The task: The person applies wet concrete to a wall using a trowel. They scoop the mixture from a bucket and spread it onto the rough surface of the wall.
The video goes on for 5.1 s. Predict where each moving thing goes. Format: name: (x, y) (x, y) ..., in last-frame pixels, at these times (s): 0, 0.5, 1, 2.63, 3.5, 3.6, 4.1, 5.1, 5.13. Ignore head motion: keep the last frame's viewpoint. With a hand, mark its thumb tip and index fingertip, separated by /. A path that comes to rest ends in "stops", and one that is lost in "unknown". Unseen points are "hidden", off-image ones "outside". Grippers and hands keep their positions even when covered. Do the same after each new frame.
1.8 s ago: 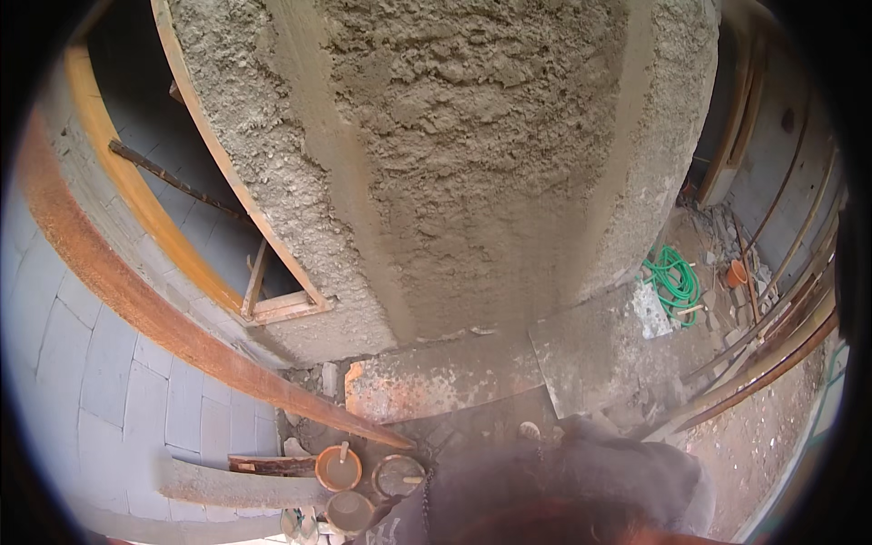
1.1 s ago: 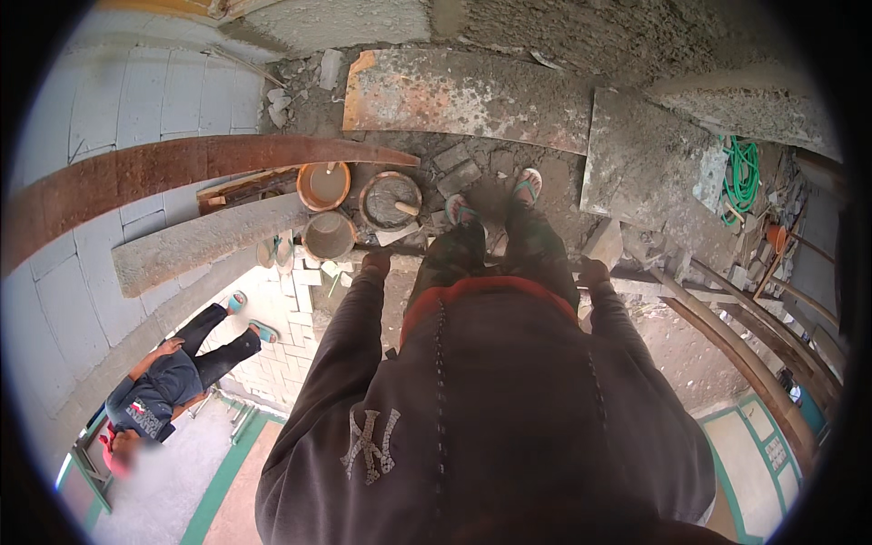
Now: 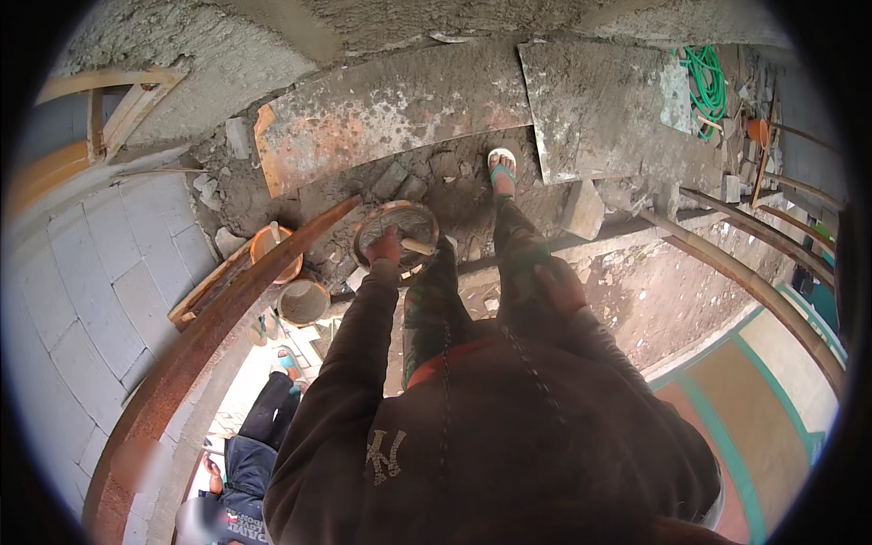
orange bucket of wet concrete: (396, 236) (459, 123) (460, 99) (467, 97) stops
wooden-handled trowel: (411, 244) (466, 139) (469, 114) (592, 203) (594, 184) (593, 186) (546, 147) (481, 117) (487, 116)
left hand: (396, 246)/(388, 232) (465, 145)/(460, 152) (441, 109)/(439, 113) (455, 244)/(444, 243) (468, 263)/(455, 257) (466, 266)/(452, 258) (468, 272)/(451, 266) (444, 270)/(428, 269) (438, 269)/(423, 271)
right hand: (539, 269)/(548, 261) (547, 175)/(554, 174) (459, 124)/(470, 133) (569, 216)/(571, 211) (587, 194)/(590, 197) (584, 193)/(585, 197) (545, 175)/(550, 170) (488, 128)/(492, 132) (489, 131)/(491, 138)

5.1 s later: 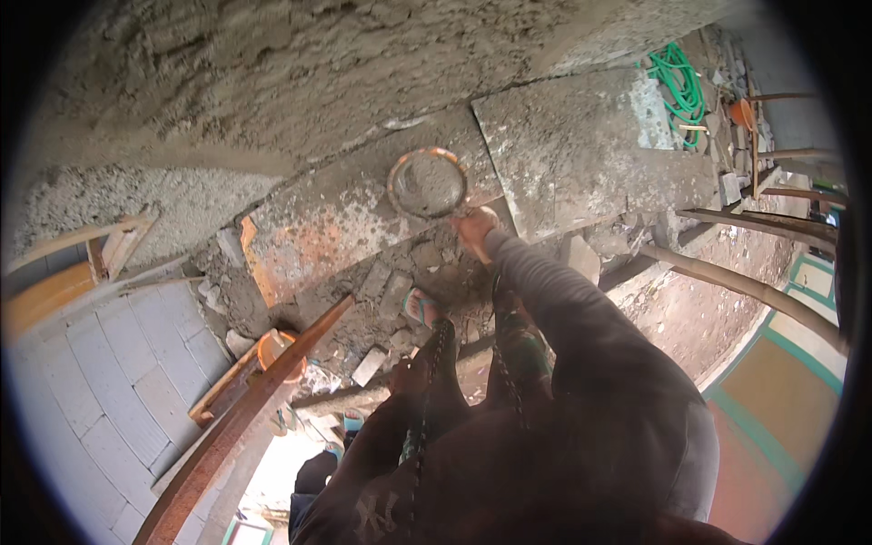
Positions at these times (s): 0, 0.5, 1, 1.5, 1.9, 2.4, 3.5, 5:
wooden-handled trowel: (447, 199) (514, 239) (822, 259) (230, 103) (477, 179) (461, 192) outside (565, 127)
left hand: (429, 359)/(417, 360) (275, 386)/(285, 381) (158, 518)/(144, 464) (149, 516)/(148, 479) (171, 539)/(163, 520) (171, 533)/(168, 516) (153, 512)/(142, 473) (152, 491)/(153, 476)
right hand: (450, 215)/(457, 220) (517, 252)/(497, 257) (799, 242)/(799, 229) (236, 191)/(257, 148) (486, 197)/(494, 195) (487, 234)/(476, 212) (260, 14)/outside (579, 168)/(538, 164)

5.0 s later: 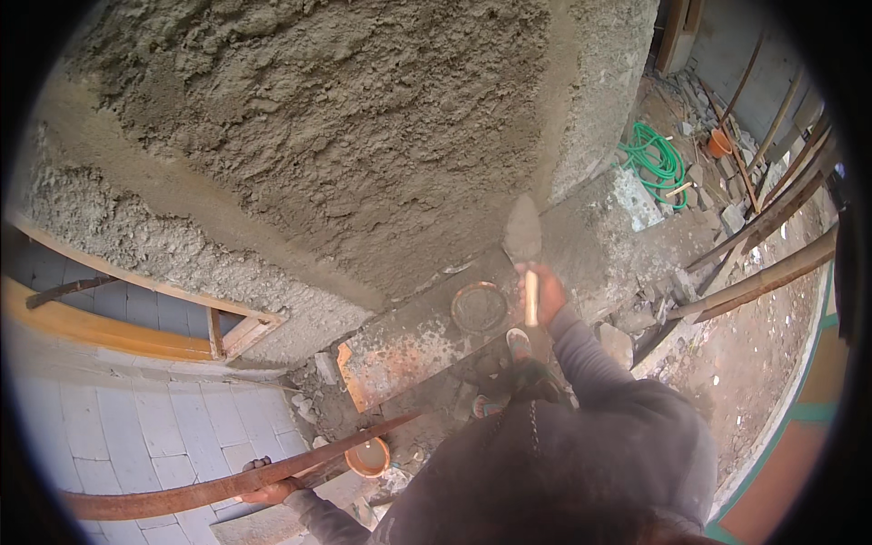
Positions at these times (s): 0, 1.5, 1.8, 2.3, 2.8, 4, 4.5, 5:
wooden-handled trowel: (525, 245) (489, 319) (498, 314) (563, 181) (492, 59) (490, 320) (511, 275) (403, 345)
left hand: (241, 475)/(246, 469) (227, 515)/(228, 510) (235, 516)/(238, 511) (245, 452)/(243, 449) (246, 463)/(237, 466) (230, 540)/(224, 530) (240, 516)/(250, 488) (251, 479)/(249, 475)
right hand: (535, 262)/(519, 268) (495, 316)/(501, 314) (508, 325)/(517, 335) (569, 212)/(548, 209) (476, 102)/(480, 104) (500, 329)/(501, 329) (528, 287)/(527, 281) (425, 335)/(418, 327)

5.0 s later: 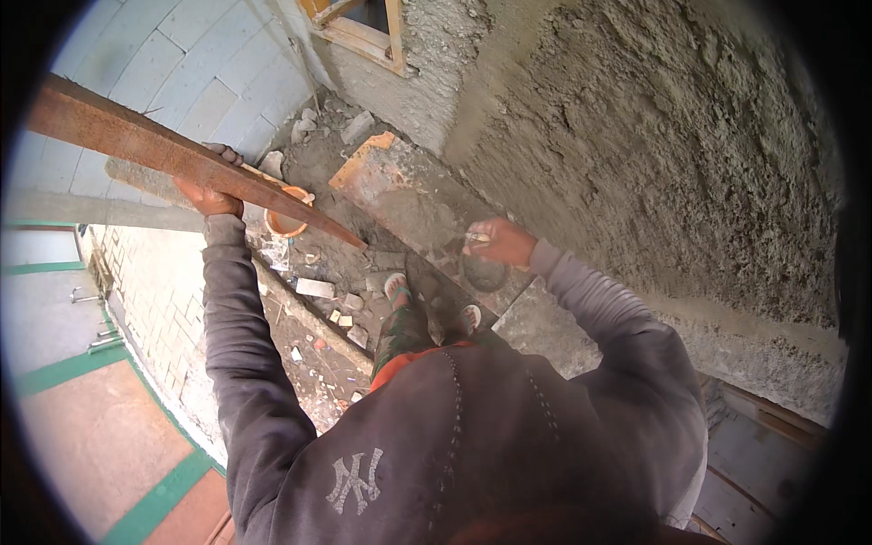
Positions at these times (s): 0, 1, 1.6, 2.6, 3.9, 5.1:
orange bucket of wet concrete: (484, 268) (484, 268) (486, 264) (411, 284) (392, 252) (395, 245)
wooden-handled trowel: (444, 229) (518, 276) (509, 291) (413, 217) (397, 237) (407, 250)
left hand: (202, 155)/(204, 147) (409, 309)/(393, 300) (469, 280)/(462, 269) (388, 313)/(388, 310) (381, 301)/(372, 278) (375, 275)/(371, 261)
right hand: (467, 252)/(468, 235) (528, 293)/(530, 289) (507, 294)/(511, 290) (448, 214)/(447, 213) (436, 261)/(443, 240) (428, 276)/(439, 267)

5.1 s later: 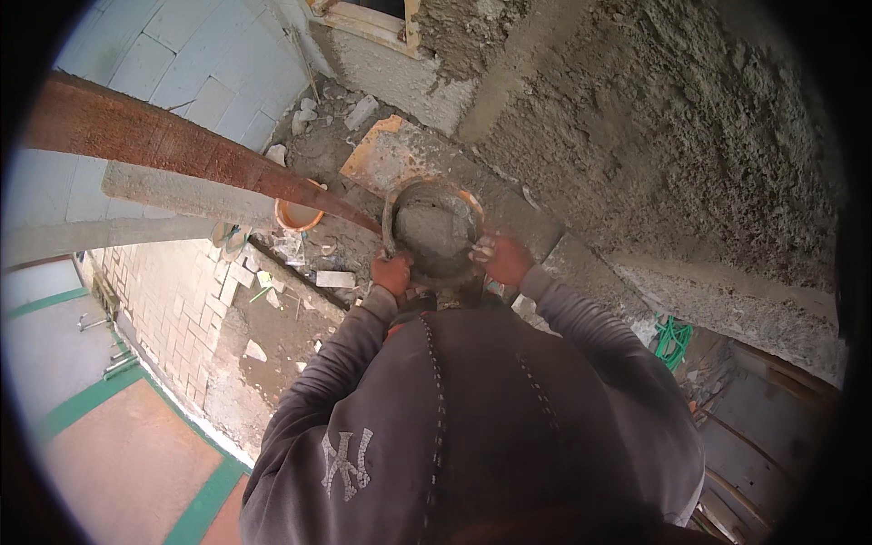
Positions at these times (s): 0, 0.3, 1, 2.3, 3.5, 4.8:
orange bucket of wet concrete: (433, 229) (416, 251) (428, 255) (436, 251) (420, 247) (418, 243)
wooden-handled trowel: (447, 233) (446, 215) (487, 203) (486, 112) (456, 58) (457, 46)
left hand: (412, 261)/(405, 246) (392, 277)/(392, 278) (413, 286)/(409, 284) (421, 278)/(415, 274) (404, 275)/(396, 270) (402, 268)/(394, 262)
right hand: (472, 258)/(479, 248) (495, 214)/(491, 215) (523, 216)/(528, 205) (522, 132)/(525, 128) (481, 71)/(482, 78) (478, 54)/(483, 60)

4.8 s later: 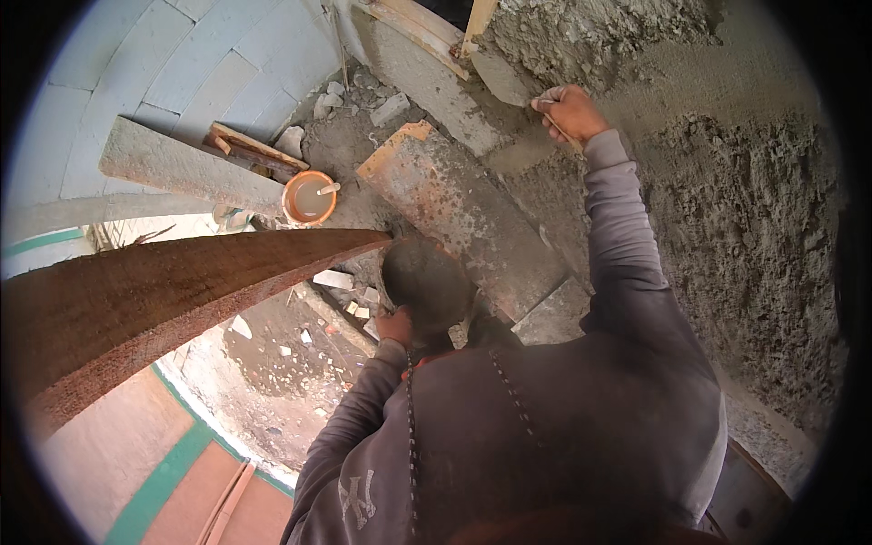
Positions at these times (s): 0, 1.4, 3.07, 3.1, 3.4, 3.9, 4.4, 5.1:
orange bucket of wet concrete: (426, 282) (448, 265) (430, 285) (430, 286) (434, 286) (445, 292) (454, 299) (477, 313)
wooden-handled trowel: (511, 86) (482, 277) (490, 130) (489, 126) (509, 108) (491, 185) (590, 173) (485, 326)
left hand: (406, 306)/(399, 297) (429, 295)/(425, 286) (405, 311)/(399, 302) (405, 311)/(399, 302) (409, 315)/(407, 304) (422, 318)/(415, 312) (425, 321)/(429, 324) (458, 344)/(446, 328)
right hand: (533, 102)/(536, 108) (522, 293)/(525, 279) (492, 134)/(502, 135) (496, 132)/(504, 134) (523, 133)/(529, 136) (526, 212)/(525, 202) (619, 217)/(616, 217) (514, 341)/(513, 326)

